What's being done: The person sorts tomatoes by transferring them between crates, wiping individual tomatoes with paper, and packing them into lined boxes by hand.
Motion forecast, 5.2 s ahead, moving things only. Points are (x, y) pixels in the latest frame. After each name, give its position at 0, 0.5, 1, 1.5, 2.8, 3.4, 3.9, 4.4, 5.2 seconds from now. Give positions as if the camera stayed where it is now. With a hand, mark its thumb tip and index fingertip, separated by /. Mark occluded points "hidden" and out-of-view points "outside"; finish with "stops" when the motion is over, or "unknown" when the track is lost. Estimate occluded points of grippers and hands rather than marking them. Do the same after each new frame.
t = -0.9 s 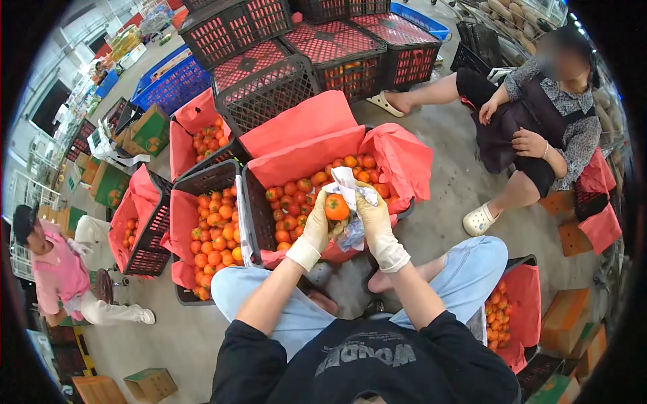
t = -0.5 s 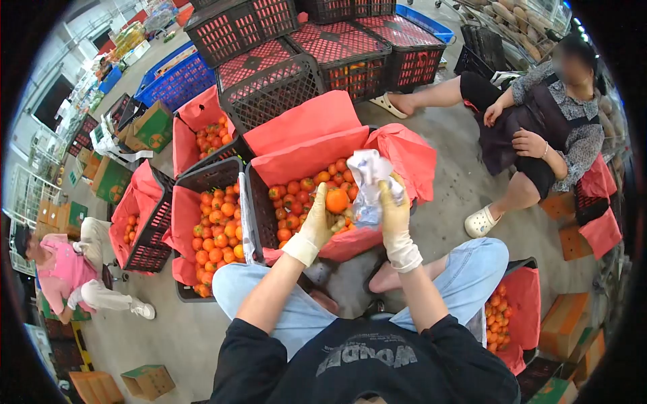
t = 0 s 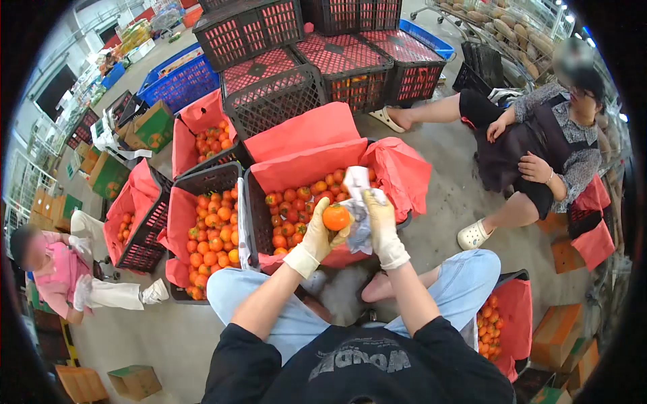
crumpled white wiping paper: (359, 205) (381, 198) (373, 177) (379, 184) (345, 193) (367, 171) (370, 174) (480, 183) (502, 277)
orange-red tomato: (337, 217) (281, 215) hidden hidden hidden hidden hidden hidden hidden
orange-red tomato: hidden hidden hidden hidden (328, 196) (341, 210) (492, 237) hidden hidden
left hand: (321, 197)/(342, 204) (279, 198)/(285, 204) (274, 210)/(272, 209) (274, 196)/(273, 196) (333, 204)/(320, 182) (342, 209)/(343, 198) (491, 241)/(497, 220) (452, 232)/(450, 208) (248, 228)/(245, 216)
right hand: (362, 194)/(361, 190) (385, 195)/(386, 186) (383, 176)/(382, 162) (388, 185)/(384, 169) (342, 180)/(337, 184) (373, 157)/(362, 158) (392, 175)/(385, 163) (478, 203)/(474, 193) (505, 272)/(506, 262)

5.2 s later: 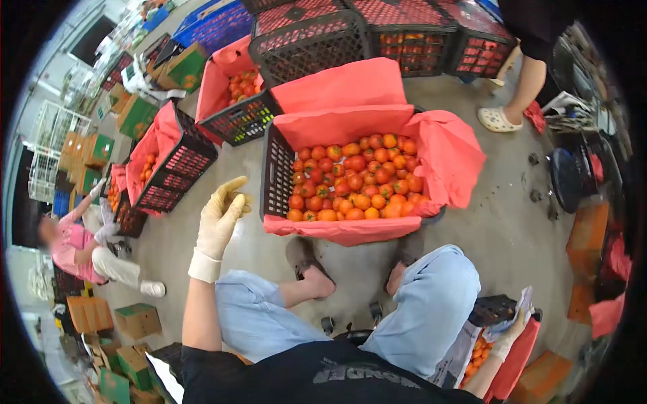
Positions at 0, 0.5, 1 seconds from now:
crumpled white wiping paper: (518, 311) (515, 248) (506, 206)
black tomato crate with red and white lining: (492, 348) (497, 298) (494, 264)
left hand: (240, 196)/(242, 181) (295, 166)/(293, 160) (320, 177)/(312, 162)
right hand: (522, 308)/(527, 295) (520, 242)/(525, 229) (512, 201)/(513, 199)

